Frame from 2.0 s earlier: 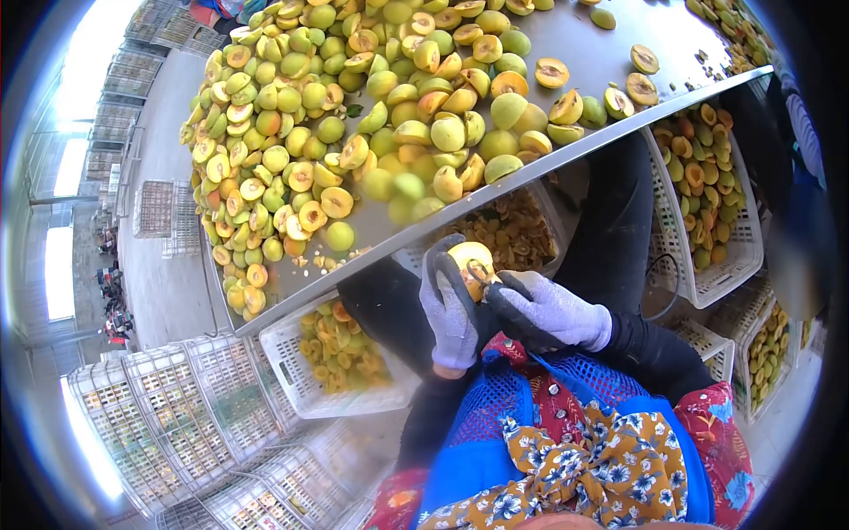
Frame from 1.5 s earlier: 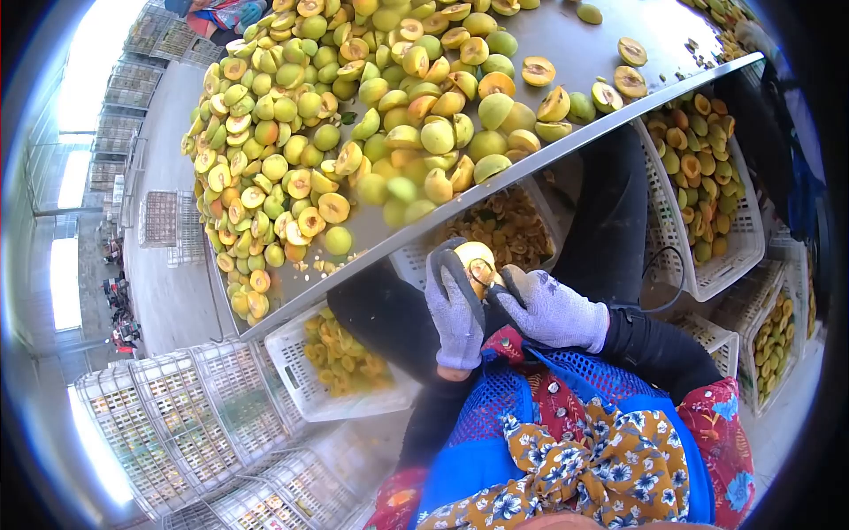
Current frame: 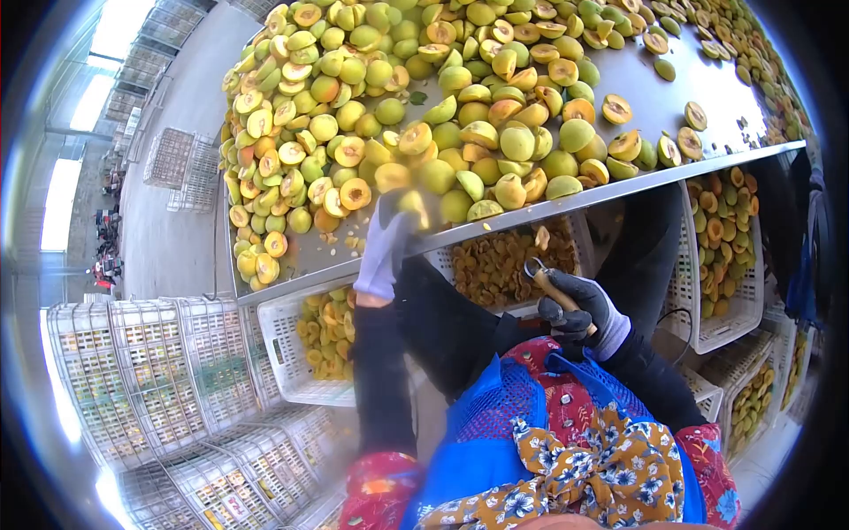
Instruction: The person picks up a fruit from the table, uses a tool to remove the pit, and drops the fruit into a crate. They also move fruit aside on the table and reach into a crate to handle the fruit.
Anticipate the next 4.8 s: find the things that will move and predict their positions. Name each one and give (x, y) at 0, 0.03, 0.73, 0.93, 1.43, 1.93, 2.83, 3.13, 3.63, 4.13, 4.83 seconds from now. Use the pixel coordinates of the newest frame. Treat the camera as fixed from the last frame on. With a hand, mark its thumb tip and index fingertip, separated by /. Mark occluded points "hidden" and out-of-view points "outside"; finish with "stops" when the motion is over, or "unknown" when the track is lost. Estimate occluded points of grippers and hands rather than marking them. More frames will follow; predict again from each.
wooden-handled pitting tool: (548, 285) (547, 286) (528, 306) (533, 310) (558, 310) (586, 310) (547, 286) (553, 281) (552, 287) (538, 305) (540, 308)
yellow-green peach half: (413, 209) (421, 213) (522, 295) (527, 294) (539, 298) (505, 289) hidden hidden hidden hidden hidden
yellow-green peach half: (484, 211) (484, 211) (484, 211) (484, 211) (484, 211) (484, 211) (472, 233) (494, 261) (517, 283) (525, 290) (526, 292)
left hand: (413, 215)/(407, 196) (417, 222)/(414, 197) (502, 264)/(520, 276) (497, 266)/(518, 276) (525, 274)/(521, 280) (496, 276)/(495, 271) (446, 212)/(471, 210) (467, 243)/(493, 234) (526, 277)/(521, 252) (512, 276)/(527, 270) (509, 277)/(529, 272)
right hand: (558, 271)/(534, 280) (558, 271)/(534, 281) (531, 326)/(544, 310) (536, 319)/(538, 340) (543, 326)/(537, 342) (595, 291)/(585, 331) (552, 299)/(543, 276) (558, 296)/(556, 289) (556, 301)/(552, 307) (538, 322)/(544, 312) (537, 324)/(544, 311)

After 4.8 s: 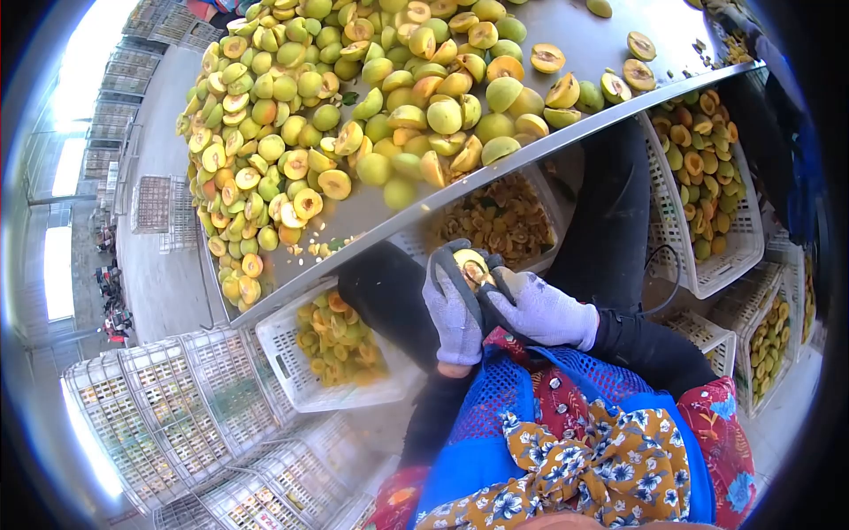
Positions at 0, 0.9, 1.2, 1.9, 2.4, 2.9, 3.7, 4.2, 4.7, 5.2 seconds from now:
wooden-handled pitting tool: (487, 280) (499, 284) (511, 298) (492, 264) (492, 256) (484, 263) (485, 275) (498, 271) (496, 280) (493, 286)
yellow-green peach half: (471, 266) (490, 267) (488, 266) hidden hidden hidden hidden hidden hidden hidden
yellow peach half: (308, 203) (308, 203) (308, 203) (308, 203) (319, 209) (443, 256) (472, 265) (469, 264) (476, 273) (482, 275)
left hand: (441, 254)/(466, 245) (464, 252)/(481, 249) (464, 254)/(487, 247) (290, 268)/(268, 267) (323, 208)/(295, 200) (406, 242)/(427, 232) (454, 256)/(466, 247) (433, 250)/(465, 232) (433, 255)/(480, 248) (456, 259)/(482, 258)
right hand: (485, 298)/(494, 282) (493, 295)/(497, 310) (507, 277)/(503, 309) (490, 245)/(468, 269) (491, 243)/(476, 244) (487, 281)/(495, 265) (481, 289)/(495, 287) (499, 292)/(517, 275) (500, 302)/(516, 279) (496, 306)/(516, 290)

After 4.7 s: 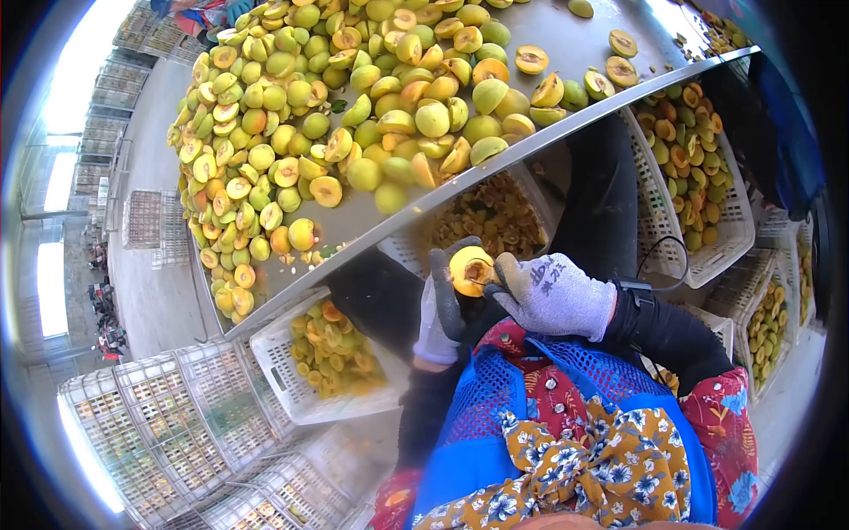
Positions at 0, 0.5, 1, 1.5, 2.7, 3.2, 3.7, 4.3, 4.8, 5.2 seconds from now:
wooden-handled pitting tool: (491, 276) (488, 282) (490, 282) (519, 310) (491, 284) (456, 268) (475, 280) (487, 278) (499, 299) (505, 285)
yellow peach half: (471, 270) (476, 272) (478, 270) (494, 268) hidden hidden hidden hidden hidden hidden
yellow-orange peach half: (302, 235) (302, 235) (302, 235) (302, 235) (289, 238) (405, 254) (457, 264) (472, 269) (476, 266) (482, 255)
left hand: (427, 253)/(473, 246) (450, 257)/(476, 256) (463, 259)/(475, 256) (480, 256)/(492, 255) (293, 243)/(269, 246) (359, 243)/(405, 226) (431, 252)/(452, 245) (467, 255)/(475, 250) (449, 255)/(473, 250) (436, 239)/(476, 235)
right hand: (496, 297)/(511, 274) (493, 302)/(511, 286) (487, 299)/(499, 291) (501, 299)/(495, 314) (479, 259)/(479, 292) (461, 285)/(470, 267) (469, 293)/(484, 297) (490, 296)/(507, 278) (488, 287)/(492, 318) (506, 267)/(507, 303)

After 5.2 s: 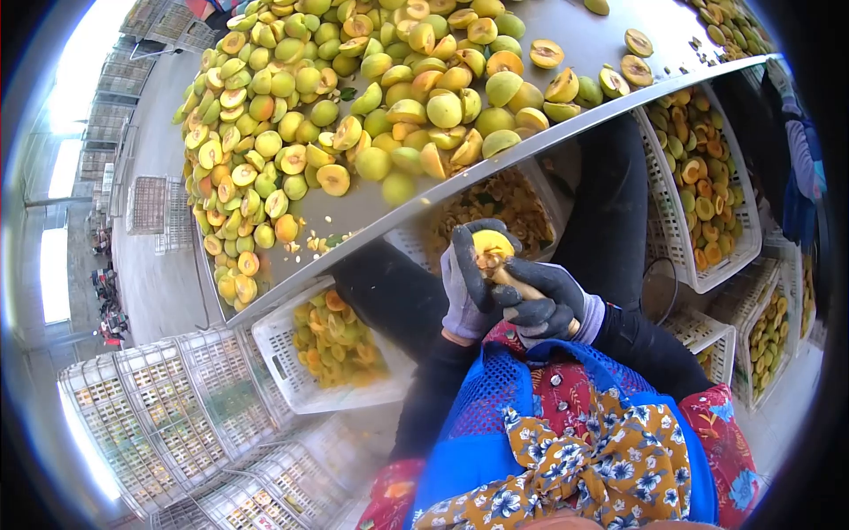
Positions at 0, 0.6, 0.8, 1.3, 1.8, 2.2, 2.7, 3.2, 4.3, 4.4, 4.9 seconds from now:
wooden-handled pitting tool: (515, 282) (498, 260) (482, 260) (468, 252) (472, 274) (497, 245) (509, 253) (497, 254) (533, 241) (517, 247) (498, 236)
yellow peach half: (333, 179) (333, 179) (333, 179) (333, 179) (333, 179) (333, 179) (339, 172) (453, 235) hidden hidden hidden
green-skinned peach half: (398, 188) (398, 188) (398, 188) (398, 188) (398, 188) (398, 188) (398, 188) (398, 188) (398, 188) (398, 188) (397, 209)
left hand: (445, 232)/(486, 229) (351, 305)/(333, 291) (344, 316)/(334, 303) (336, 320)/(320, 308) (312, 342)/(296, 338) (379, 366)/(380, 363) (344, 175)/(314, 161) (426, 223)/(448, 211) (324, 283)/(301, 283) (350, 225)/(323, 223) (384, 220)/(387, 193)
right hand: (516, 263)/(516, 301) (488, 246)/(497, 267) (475, 248)/(474, 265) (464, 254)/(471, 260) (465, 271)/(471, 274) (496, 264)/(490, 231) (508, 265)/(509, 237) (505, 281)/(508, 244) (531, 224)/(530, 257) (518, 234)/(520, 266) (504, 256)/(508, 251)

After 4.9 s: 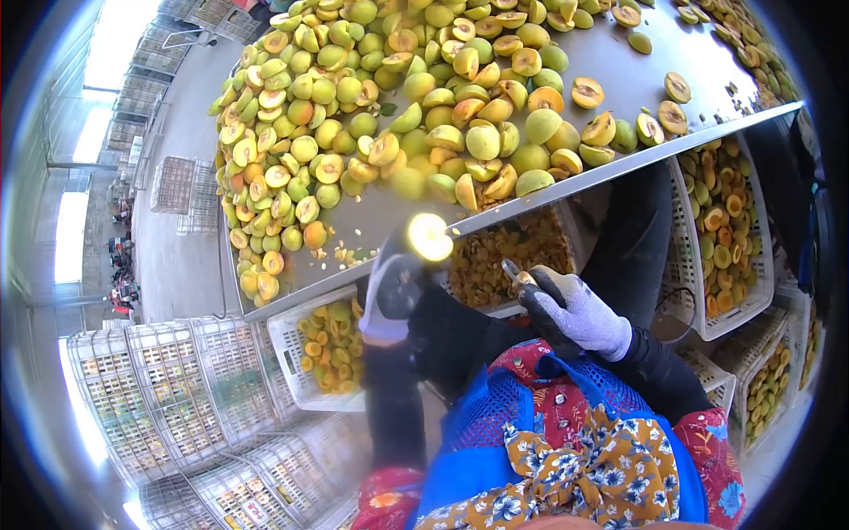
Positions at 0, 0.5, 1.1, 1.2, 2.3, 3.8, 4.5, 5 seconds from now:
wooden-handled pitting tool: (521, 280) (523, 289) (517, 301) (516, 304) (540, 300) (506, 299) (518, 301) (523, 306)
green-skinned peach half: (428, 237) (483, 295) (491, 297) (496, 299) (441, 310) hidden hidden hidden
green-skinned peach half: (407, 183) (407, 183) (407, 183) (407, 183) (407, 183) (491, 290) (503, 283) (504, 293)
left hand: (416, 250)/(420, 222) (452, 272)/(487, 267) (518, 296)/(500, 277) (513, 293)/(502, 280) (439, 303)/(423, 290) (487, 270)/(494, 267) (488, 273)/(501, 268) (482, 280)/(498, 268)
right hand: (524, 300)/(529, 294) (514, 313)/(530, 292) (522, 322)/(535, 304) (517, 324)/(535, 309) (549, 281)/(548, 322) (507, 323)/(524, 305) (509, 310)/(521, 310) (519, 323)/(536, 313)

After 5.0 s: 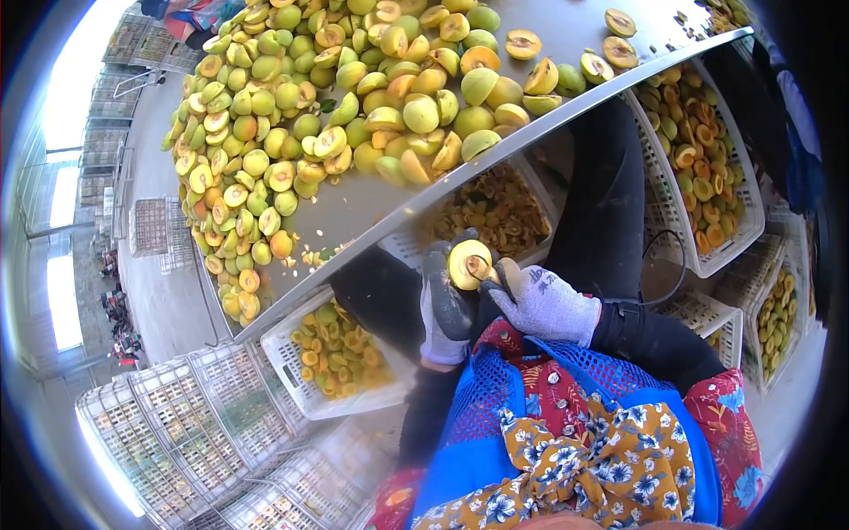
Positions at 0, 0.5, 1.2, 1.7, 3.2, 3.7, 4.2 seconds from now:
wooden-handled pitting tool: (490, 274) (480, 279) (500, 290) (502, 296) (486, 258) (433, 275) (464, 231)
green-skinned peach half: (470, 264) (465, 268) (486, 264) (480, 272) (404, 308) hidden hidden
left hand: (439, 254)/(455, 239) (442, 276)/(439, 244) (454, 252)/(485, 245) (451, 239)/(489, 244) (377, 277)/(409, 283) (440, 288)/(428, 261) (378, 181)/(358, 152)
right hand: (488, 293)/(506, 279) (478, 296)/(486, 292) (499, 270)/(497, 304) (495, 271)/(499, 307) (487, 282)/(495, 265) (440, 288)/(444, 261) (463, 250)/(474, 228)

